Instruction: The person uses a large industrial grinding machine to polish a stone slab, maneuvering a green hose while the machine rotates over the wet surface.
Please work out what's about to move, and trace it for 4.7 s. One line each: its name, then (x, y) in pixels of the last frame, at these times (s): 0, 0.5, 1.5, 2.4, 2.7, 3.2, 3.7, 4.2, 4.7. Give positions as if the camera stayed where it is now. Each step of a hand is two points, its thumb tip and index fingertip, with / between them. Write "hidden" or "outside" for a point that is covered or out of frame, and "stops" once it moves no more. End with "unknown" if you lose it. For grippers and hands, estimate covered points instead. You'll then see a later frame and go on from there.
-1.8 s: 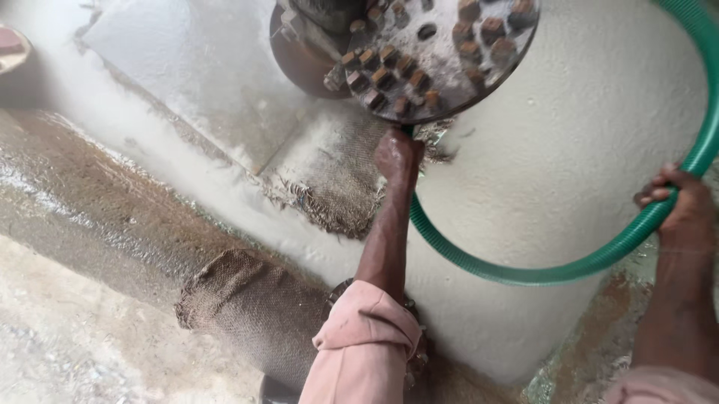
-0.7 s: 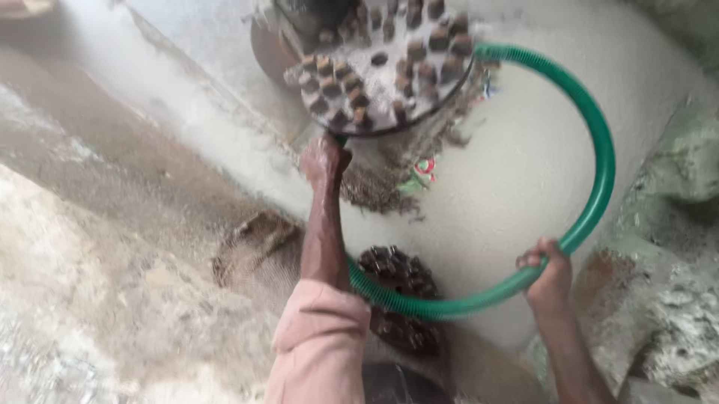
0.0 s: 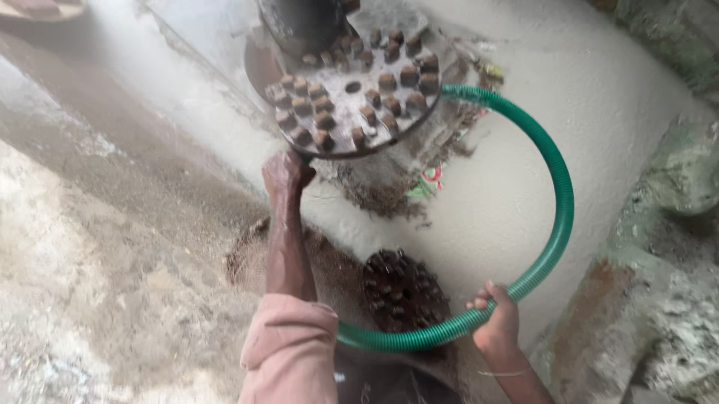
green ribbed hose loop handle: (455, 329) (425, 333) (433, 331) (474, 281) (476, 274) (463, 275) (443, 277) (448, 260) (467, 263)
grinding machine head with studded disc: (353, 88) (332, 86) (339, 83) (348, 43) (346, 27) (323, 67) (310, 77) (296, 58) (313, 66)
left hand: (299, 164)/(299, 158) (273, 167)/(269, 166) (281, 158)/(279, 162) (322, 138)/(315, 130) (317, 124)/(307, 118) (309, 118)/(300, 105) (280, 131)/(256, 94) (264, 144)/(254, 123) (288, 139)/(284, 126)
right hand: (490, 284)/(497, 289) (451, 296)/(456, 301) (473, 282)/(476, 291) (546, 209)/(545, 218) (560, 200)/(557, 212) (544, 215)/(544, 226) (515, 226)/(507, 233) (537, 183)/(596, 164) (576, 148)/(599, 140)

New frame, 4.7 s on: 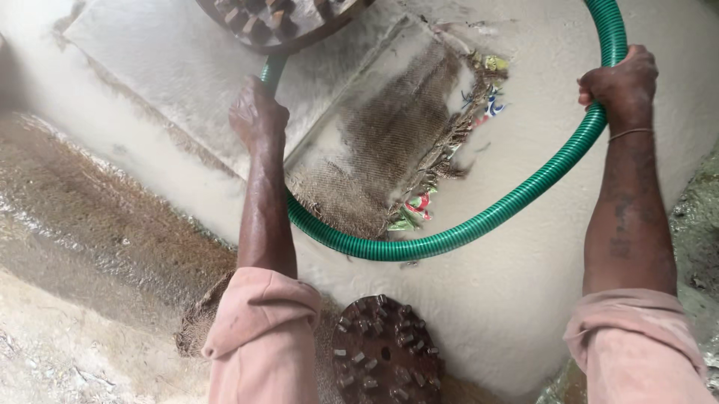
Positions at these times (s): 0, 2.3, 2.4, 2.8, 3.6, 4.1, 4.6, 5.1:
green ribbed hose loop handle: (483, 223) (498, 232) (500, 227) (485, 227) (476, 247) (492, 256) (517, 241) (533, 232)
grinding machine head with studded disc: (283, 11) (288, 24) (292, 22) (280, 16) (284, 8) (300, 27) (317, 23) (334, 17)
left hand: (267, 107)/(262, 92) (298, 101)/(289, 89) (296, 99)/(286, 84) (283, 89)/(275, 80) (250, 101)/(245, 93) (261, 119)/(253, 111) (301, 104)/(295, 92) (328, 94)/(319, 81)

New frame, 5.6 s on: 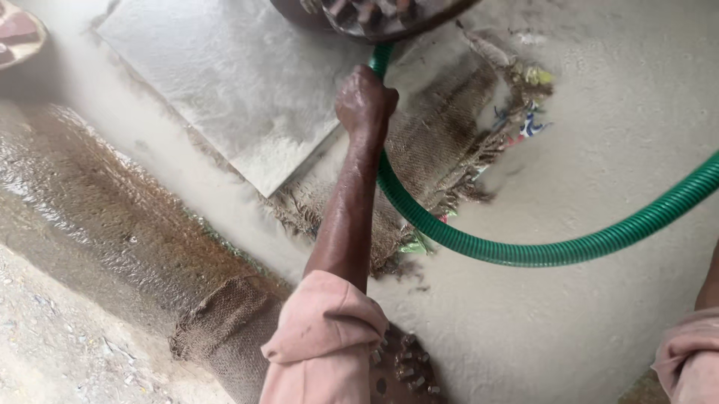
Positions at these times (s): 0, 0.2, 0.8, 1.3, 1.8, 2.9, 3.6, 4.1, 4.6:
green ribbed hose loop handle: (579, 250) (583, 248) (586, 256) (571, 260) (574, 263) (599, 271) (589, 240) (569, 243) (539, 258)
grinding machine head with studded disc: (388, 11) (388, 8) (404, 9) (402, 9) outside (420, 21) outside (406, 12) (373, 21)
left hand: (380, 91)/(368, 80) (380, 92)/(369, 83) (384, 105)/(375, 99) (360, 111)/(354, 101) (339, 125)/(333, 115) (369, 139)/(363, 130) (387, 102)/(381, 94) (377, 96)/(368, 87) (333, 98)/(328, 92)
right hand: (702, 133)/(708, 129) (687, 159)/(691, 155) unknown

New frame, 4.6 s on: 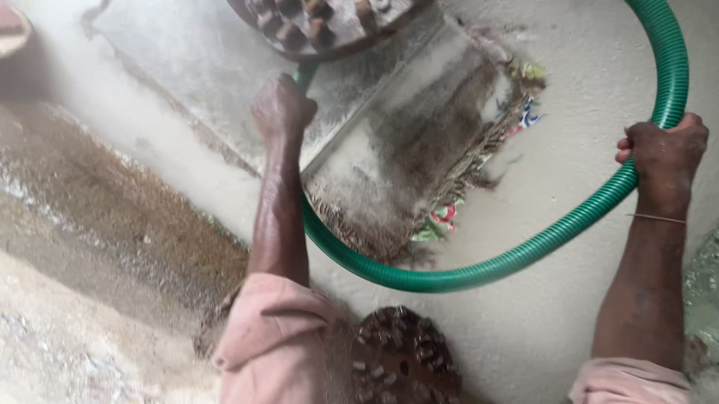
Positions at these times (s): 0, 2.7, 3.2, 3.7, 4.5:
green ribbed hose loop handle: (506, 265) (555, 241) (526, 254) (490, 286) (485, 327)
grinding machine head with studded disc: (331, 13) outside outside (328, 6) (325, 56)
left hand: (297, 95)/(292, 89) (355, 82)/(348, 77) (306, 98)/(304, 93) (265, 126)/(262, 119) (253, 160)/(253, 157)
right hand: (637, 130)/(652, 124) (683, 75)/(688, 71) (630, 136)/(644, 136) (568, 189)/(586, 188) (542, 253)/(559, 250)

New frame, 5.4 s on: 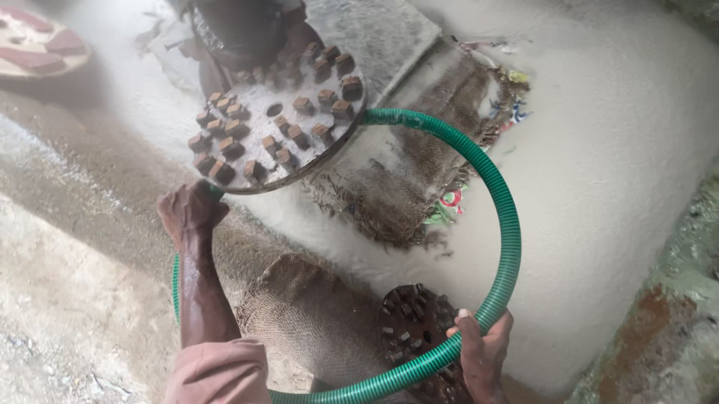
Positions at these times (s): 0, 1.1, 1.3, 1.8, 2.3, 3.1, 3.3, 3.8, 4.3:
green ribbed hose loop handle: (427, 365) (444, 348) (449, 333) (446, 316) (432, 306) (439, 295) (448, 294) (462, 297) (472, 303)
grinding machine head with studded disc: (274, 110) (290, 109) (293, 97) (291, 78) (270, 94) (274, 110) (278, 113) (286, 117) (289, 117)
left hand: (208, 192)/(207, 202) (240, 193)/(235, 199) (246, 181)/(239, 177) (267, 172)/(262, 172) (261, 160)/(256, 157) (270, 178)/(254, 161) (270, 177)/(261, 161) (284, 181)/(275, 167) (297, 184)/(287, 173)
right hand: (463, 314)/(482, 307) (505, 265)/(515, 254) (514, 239)/(548, 228) (550, 166)/(562, 166) (571, 151)/(581, 155) (553, 160)/(564, 164) (558, 153)/(576, 157) (570, 194)/(568, 186) (557, 222)/(556, 217)

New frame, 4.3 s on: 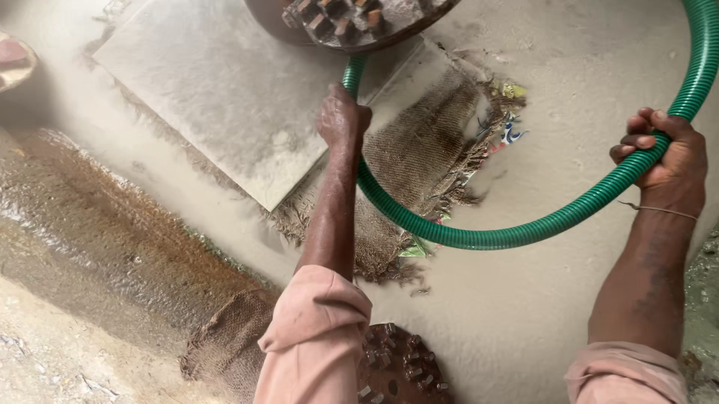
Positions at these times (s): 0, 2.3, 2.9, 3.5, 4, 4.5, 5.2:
green ribbed hose loop handle: (556, 223) (576, 246) (569, 238) (561, 230) (542, 223) (506, 227) (535, 256)
grinding machine head with studded disc: (365, 11) (425, 20) (411, 19) (395, 10) (359, 8) outside (368, 14)
left hand: (351, 108)/(341, 95) (404, 122)/(395, 118) (396, 113)/(383, 105) (382, 89)/(372, 81) (350, 74)/(338, 64) (297, 78)/(293, 65) (344, 125)/(326, 115)

